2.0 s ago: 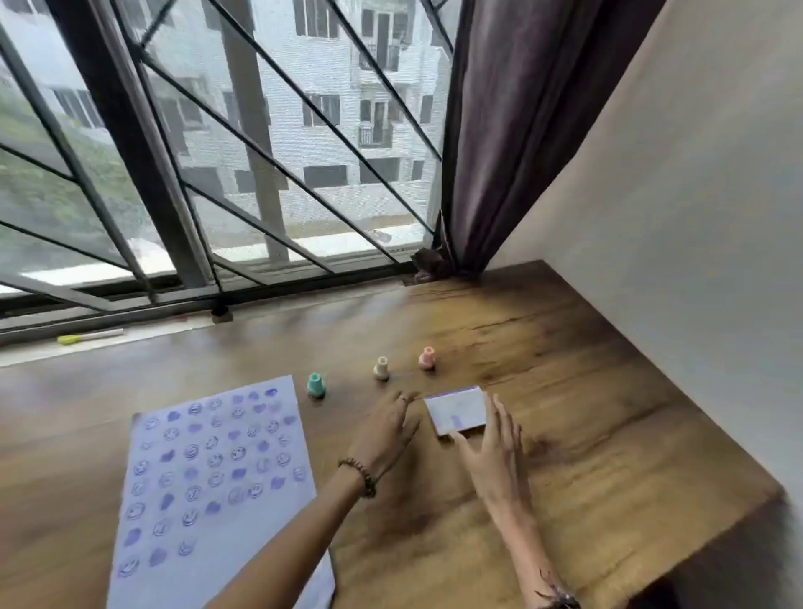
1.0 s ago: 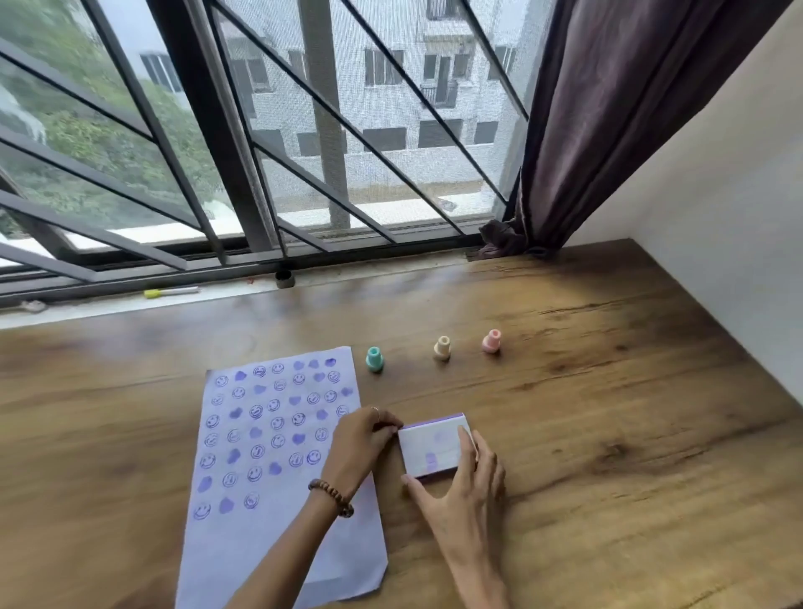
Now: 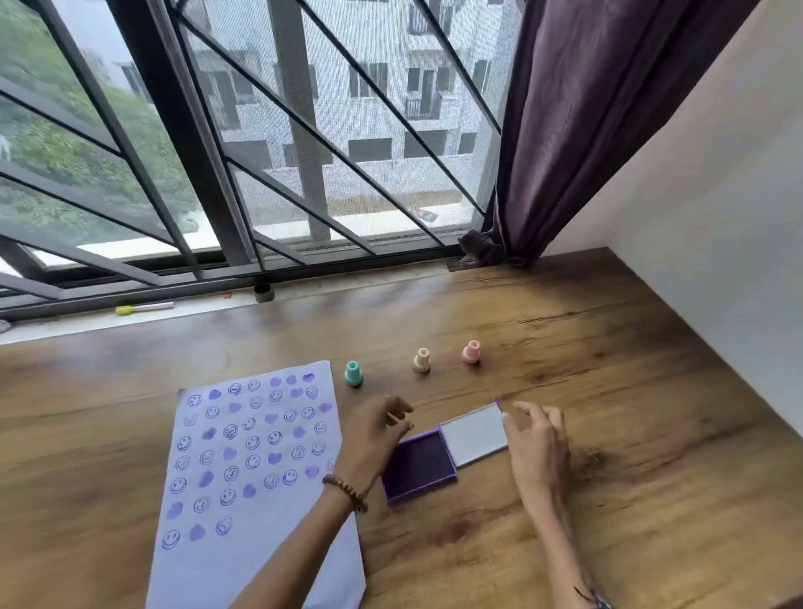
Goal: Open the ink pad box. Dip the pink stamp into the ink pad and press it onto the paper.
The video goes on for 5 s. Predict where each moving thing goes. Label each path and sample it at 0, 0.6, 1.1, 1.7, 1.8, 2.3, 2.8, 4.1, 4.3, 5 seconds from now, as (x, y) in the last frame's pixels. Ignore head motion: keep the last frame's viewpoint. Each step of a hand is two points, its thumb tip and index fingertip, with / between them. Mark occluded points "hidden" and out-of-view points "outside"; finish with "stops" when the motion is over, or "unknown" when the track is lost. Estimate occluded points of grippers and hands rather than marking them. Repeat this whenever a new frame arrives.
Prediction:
pink stamp: (472, 352) (467, 360) (436, 415) (413, 462) (405, 466) (390, 466) (384, 461) (242, 516) (236, 505) (429, 405)
pink stamp cap with yellow smiley: hidden (455, 365) (390, 413) (359, 426) (359, 426) (359, 426) (359, 426) (359, 426) (359, 426) (365, 420)
left hand: (408, 423)/(412, 411) (454, 369)/(459, 363) (395, 412)/(394, 411) (389, 491)/(373, 426) (392, 500)/(377, 434) (391, 495)/(378, 439) (365, 508)/(347, 433) (200, 577)/(196, 476) (196, 560)/(182, 468) (360, 421)/(361, 405)
right hand: (509, 416)/(514, 406) (465, 363)/(464, 353) (445, 406)/(429, 416) (411, 460)/(408, 458) (404, 459)/(400, 460) (390, 452)/(386, 452) (384, 454)/(387, 466) (250, 505)/(253, 504) (233, 504)/(233, 504) (429, 408)/(435, 402)

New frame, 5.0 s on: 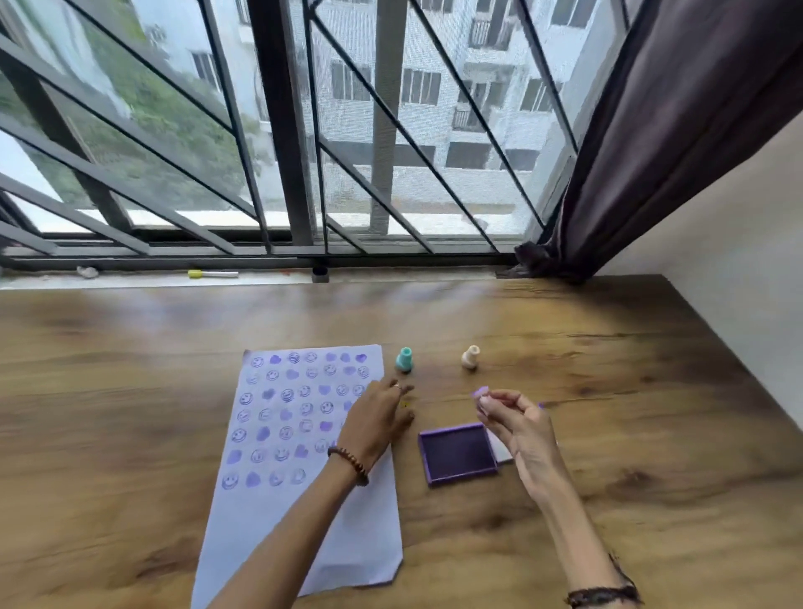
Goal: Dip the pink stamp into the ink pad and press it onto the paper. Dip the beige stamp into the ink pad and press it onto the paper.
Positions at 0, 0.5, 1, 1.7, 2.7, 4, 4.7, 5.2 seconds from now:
pink stamp: (483, 397) (457, 397) (453, 394) (513, 374) (520, 356) stops
beige stamp: (470, 357) (470, 357) (470, 357) (470, 357) (478, 364) (451, 455) (438, 455) (309, 476)
pink stamp cap with yellow smiley: (414, 404) (419, 401) (443, 395) (505, 375) hidden hidden hidden hidden
beige stamp cap with red heart: hidden hidden hidden hidden (465, 369) (408, 414) stops
left hand: (411, 403)/(412, 389) (421, 403)/(420, 394) (443, 397)/(447, 386) (501, 381)/(509, 371) (460, 366)/(467, 362) (432, 479)/(424, 416) (427, 485)/(420, 408) (277, 522)/(254, 420)
right hand: (482, 400)/(490, 395) (453, 404)/(458, 394) (448, 397)/(450, 387) (508, 382)/(512, 370) (469, 371)/(473, 362) (447, 459)/(444, 451) (447, 447)/(445, 456) (313, 467)/(317, 467)

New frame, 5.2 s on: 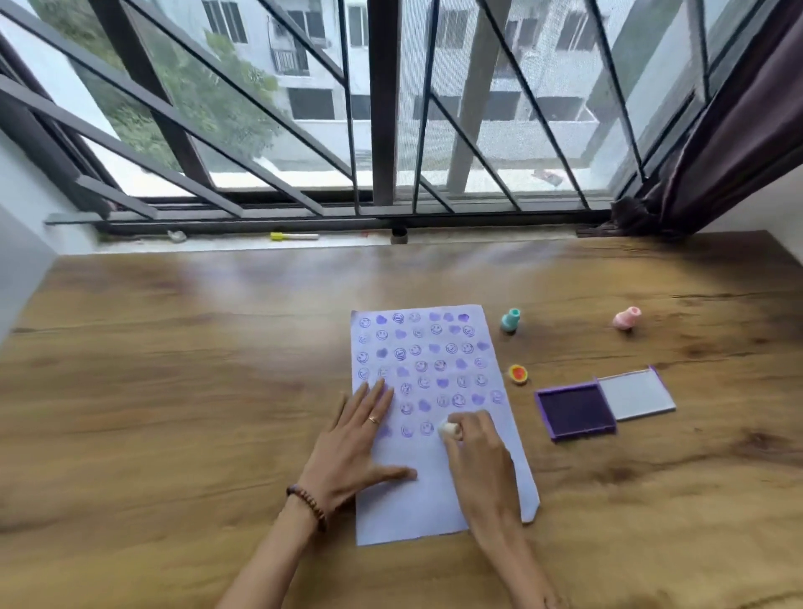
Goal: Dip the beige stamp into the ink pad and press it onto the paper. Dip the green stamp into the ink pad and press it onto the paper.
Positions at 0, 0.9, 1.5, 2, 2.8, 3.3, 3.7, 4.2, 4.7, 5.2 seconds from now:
beige stamp: (449, 431) (515, 407) (589, 381) (582, 370) (584, 312) (575, 315) stops
green stamp: (511, 319) (511, 319) (511, 319) (511, 319) (511, 319) (511, 319) (525, 321) (582, 356) (585, 405) (564, 411)
beige stamp cap with red heart: (517, 374) (517, 374) (542, 365) (565, 370) hidden hidden hidden hidden hidden hidden
green stamp cap with yellow smiley: hidden hidden hidden hidden hidden hidden (516, 323) (546, 343) (512, 372) (512, 372)
left hand: (417, 471)/(384, 378) (437, 422)/(424, 362) (549, 370)/(550, 365) (564, 369)/(569, 365) (586, 324)/(581, 316) (505, 319)/(509, 323) (514, 323)/(517, 318) (555, 350)/(556, 342) (551, 406)/(533, 352) (559, 438)/(539, 382)
right hand: (448, 422)/(448, 423) (510, 408)/(506, 401) (581, 391)/(588, 379) (582, 379)/(591, 365) (584, 311)/(586, 310) (556, 336)/(556, 323) (524, 326)/(526, 311) (578, 349)/(585, 363) (578, 411)/(580, 398) (568, 452)/(563, 423)

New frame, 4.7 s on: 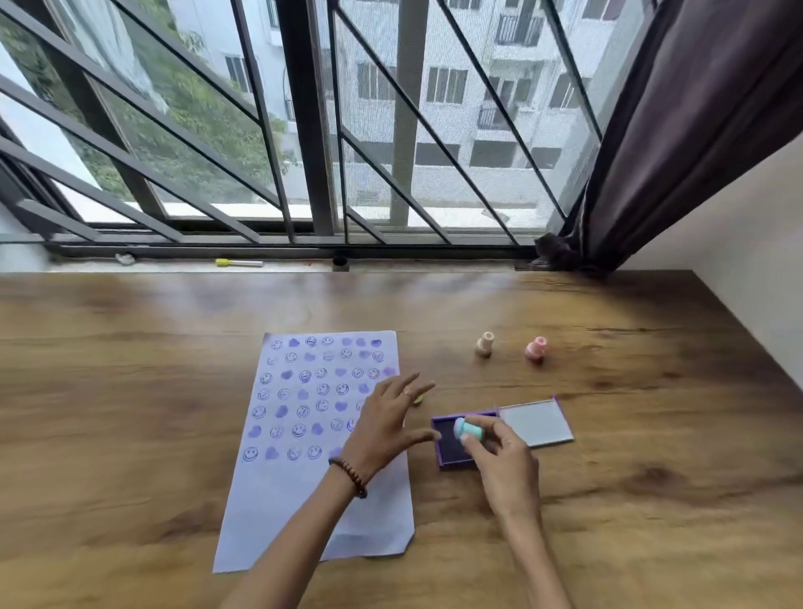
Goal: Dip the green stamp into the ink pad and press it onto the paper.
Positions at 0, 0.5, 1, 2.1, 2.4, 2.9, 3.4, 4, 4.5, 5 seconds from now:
green stamp: (468, 429) (454, 436) (448, 432) (351, 461) (351, 452) (342, 446) (419, 419) (460, 391) (448, 381) (449, 361)
green stamp cap with yellow smiley: (417, 399) (417, 399) (417, 399) (417, 399) (417, 399) (417, 399) (417, 399) (431, 384) (435, 382) (440, 368)
left hand: (441, 431)/(431, 376) (449, 464)/(438, 407) (451, 467)/(441, 410) (299, 497)/(285, 405) (300, 496)/(283, 406) (300, 495)/(289, 403) (342, 438)/(333, 381) (428, 384)/(431, 379) (430, 377)/(436, 369) (442, 373)/(439, 364)
right hand: (462, 435)/(461, 422) (455, 479)/(449, 448) (457, 421)/(447, 420) (344, 469)/(350, 458) (349, 451)/(358, 446) (361, 440)/(348, 445) (418, 420)/(413, 415) (455, 398)/(458, 385) (446, 386)/(443, 370) (443, 376)/(445, 360)

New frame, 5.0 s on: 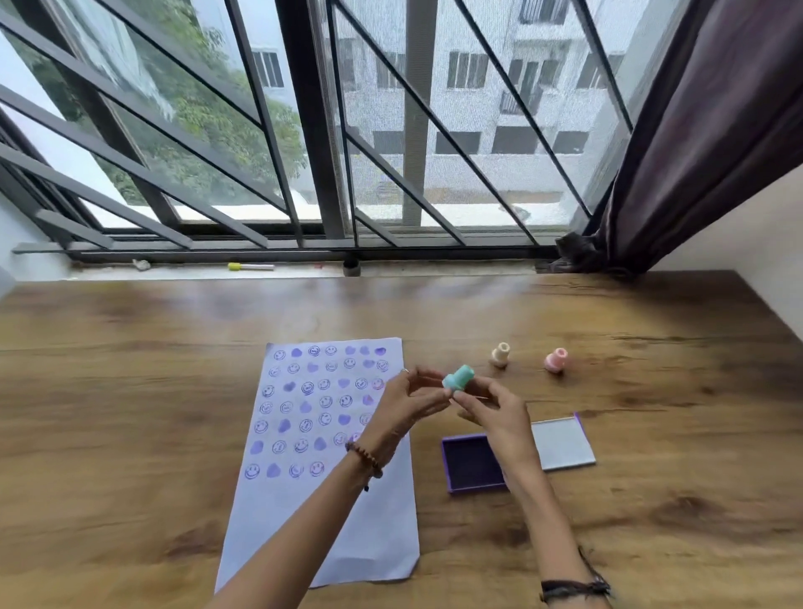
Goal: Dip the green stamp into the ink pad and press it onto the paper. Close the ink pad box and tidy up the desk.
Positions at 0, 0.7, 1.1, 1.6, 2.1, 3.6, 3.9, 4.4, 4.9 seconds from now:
purple ink pad box with white lid: (476, 461) (476, 461) (490, 461) (500, 451) (476, 461) (474, 470) (472, 463) (470, 465) (556, 423)
green stamp: (459, 378) (438, 357) stops
left hand: (451, 391)/(448, 381) (434, 383)/(426, 363) (506, 488)/(484, 411) (530, 470)/(510, 413) (483, 478)/(462, 405) (438, 480)/(438, 436) (442, 482)/(437, 436) (450, 506)/(452, 475) (534, 459)/(543, 432)
right hand: (453, 394)/(455, 377) (457, 375)/(460, 354) (547, 457)/(574, 448) (564, 457)/(595, 443) (516, 477)/(520, 458) (446, 499)/(476, 460) (436, 487)/(469, 453) (489, 481)/(502, 457) (569, 443)/(586, 427)

